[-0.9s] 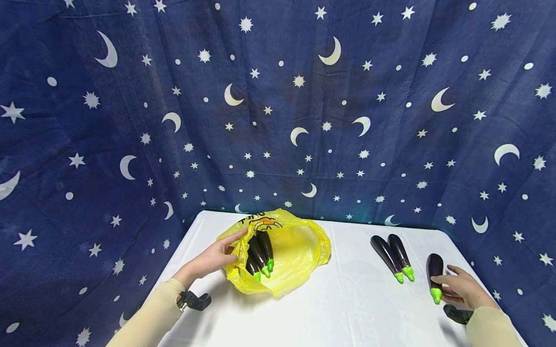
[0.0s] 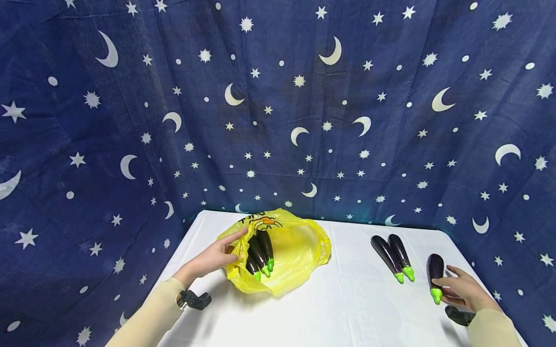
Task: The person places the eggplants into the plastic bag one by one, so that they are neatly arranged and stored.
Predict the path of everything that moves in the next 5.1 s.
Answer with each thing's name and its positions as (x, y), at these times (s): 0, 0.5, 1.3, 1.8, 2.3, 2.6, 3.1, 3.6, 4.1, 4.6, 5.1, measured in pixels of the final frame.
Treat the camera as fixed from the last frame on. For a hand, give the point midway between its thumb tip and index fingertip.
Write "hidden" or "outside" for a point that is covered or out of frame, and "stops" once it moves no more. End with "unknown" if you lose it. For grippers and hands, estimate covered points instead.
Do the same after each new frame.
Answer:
dark purple eggplant with green stem: (436, 276) (436, 276) (431, 261) (413, 253) (394, 248) (381, 247) (359, 249) (340, 251) (323, 254) (309, 256) (296, 256)
right hand: (449, 279) (449, 278) (444, 261) (422, 254) (402, 247) (389, 246) (366, 248) (346, 250) (329, 253) (315, 254) (301, 253)

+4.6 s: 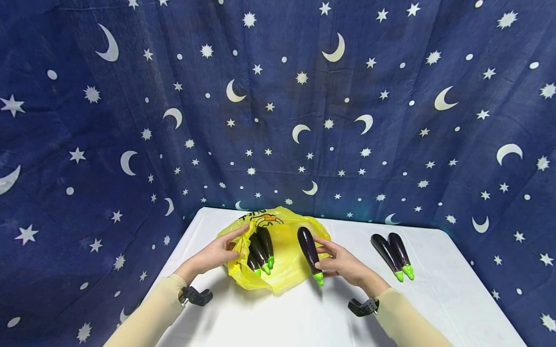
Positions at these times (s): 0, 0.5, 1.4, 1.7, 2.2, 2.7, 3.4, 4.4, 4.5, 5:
dark purple eggplant with green stem: (309, 254) (297, 254) (286, 247) (283, 245) (280, 242) stops
right hand: (315, 252) (302, 251) (289, 243) (286, 241) (283, 237) (281, 239) stops

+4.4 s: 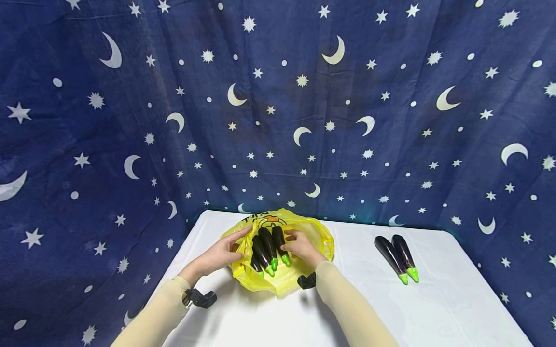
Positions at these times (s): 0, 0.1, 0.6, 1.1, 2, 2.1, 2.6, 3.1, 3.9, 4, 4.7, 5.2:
right hand: (285, 241) (285, 241) (286, 244) (290, 248) (309, 252) (314, 252) (333, 252) (351, 250) (390, 244) (394, 244) (409, 243) (415, 246)

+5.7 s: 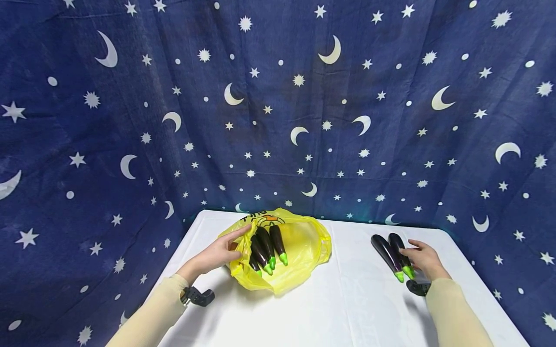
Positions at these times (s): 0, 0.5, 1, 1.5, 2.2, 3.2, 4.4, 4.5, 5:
dark purple eggplant with green stem: (400, 254) (400, 254) (401, 254) (404, 256) (410, 267) (410, 267) (413, 256) (411, 255) (400, 249)
right hand: (410, 247) (409, 248) (409, 251) (413, 254) (417, 264) (417, 264) (421, 252) (420, 251) (408, 246)

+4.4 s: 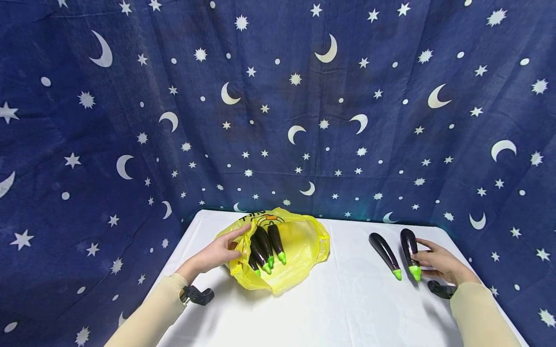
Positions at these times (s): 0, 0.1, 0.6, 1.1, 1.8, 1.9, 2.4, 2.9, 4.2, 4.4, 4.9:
dark purple eggplant with green stem: (410, 254) (409, 253) (398, 247) (380, 243) (349, 244) (345, 244) (325, 247) (309, 250) (291, 243) stops
right hand: (419, 250) (417, 249) (405, 244) (387, 239) (355, 239) (351, 239) (330, 244) (314, 246) (294, 240) (293, 240) (291, 237)

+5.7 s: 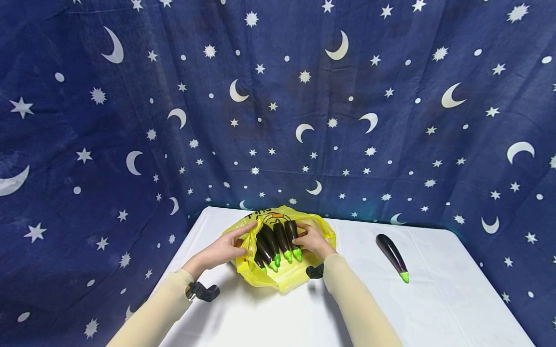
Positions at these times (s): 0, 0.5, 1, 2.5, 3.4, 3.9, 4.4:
right hand: (296, 235) (295, 235) (297, 236) (298, 240) (315, 243) (338, 238) (353, 238)

